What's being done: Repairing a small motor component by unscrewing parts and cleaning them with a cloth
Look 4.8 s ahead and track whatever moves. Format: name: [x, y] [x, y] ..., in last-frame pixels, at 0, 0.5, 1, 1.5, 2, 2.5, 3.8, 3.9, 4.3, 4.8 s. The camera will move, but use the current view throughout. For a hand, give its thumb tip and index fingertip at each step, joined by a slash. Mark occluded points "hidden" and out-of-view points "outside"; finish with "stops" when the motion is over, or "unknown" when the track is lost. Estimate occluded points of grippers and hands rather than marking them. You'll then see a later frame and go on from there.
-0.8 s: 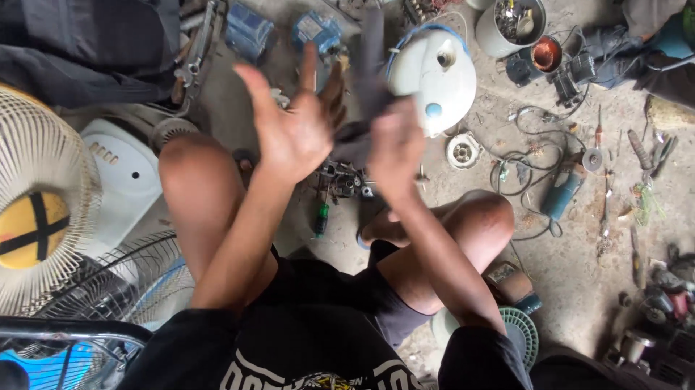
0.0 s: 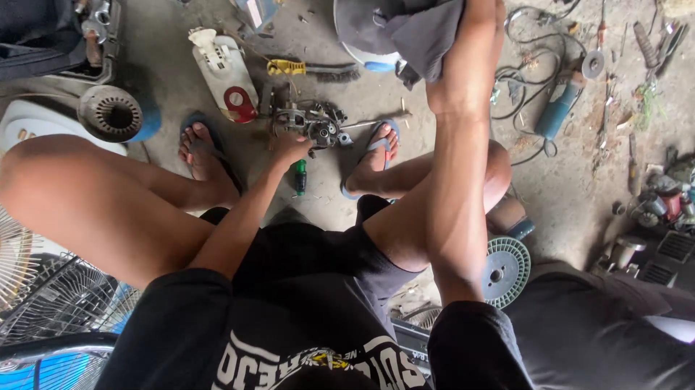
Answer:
dark grey cloth: [404, 32] [401, 33] [417, 20] [443, 1] [262, 1] outside [352, 11] [338, 15] [301, 33] [220, 2]
silver metal motor end cover: [323, 133] [323, 133] [342, 130] [348, 3] [257, 1] [253, 18] outside outside outside [150, 24]
left hand: [311, 135]/[306, 143] [319, 141]/[320, 147] [336, 131]/[336, 138] outside/[292, 1] outside outside [333, 95]/outside [332, 82]/outside [103, 21]/outside [198, 109]/outside

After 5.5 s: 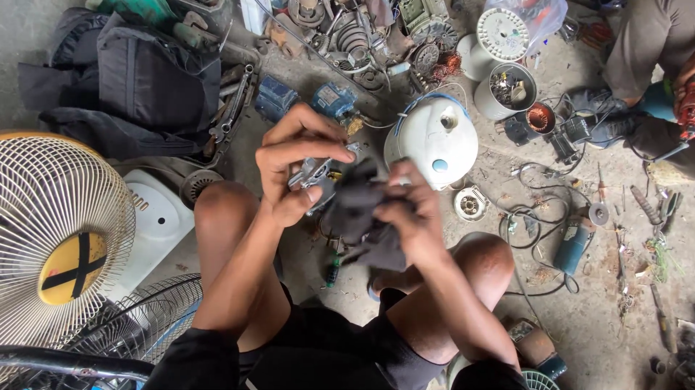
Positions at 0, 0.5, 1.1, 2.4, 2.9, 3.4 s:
dark grey cloth: [362, 214] [355, 194] [375, 189] [357, 236] [369, 192] [363, 197]
silver metal motor end cover: [315, 179] [326, 184] [325, 183] [318, 175] [326, 171] [342, 183]
left hand: [320, 200]/[350, 161] [341, 206]/[364, 171] [325, 208]/[356, 175] [332, 196]/[357, 163] [343, 188]/[364, 151] [350, 194]/[377, 172]
right hand: [381, 206]/[396, 187] [345, 219]/[340, 214] [376, 211]/[369, 215] [369, 217]/[366, 217] [369, 182]/[378, 167] [358, 194]/[372, 205]

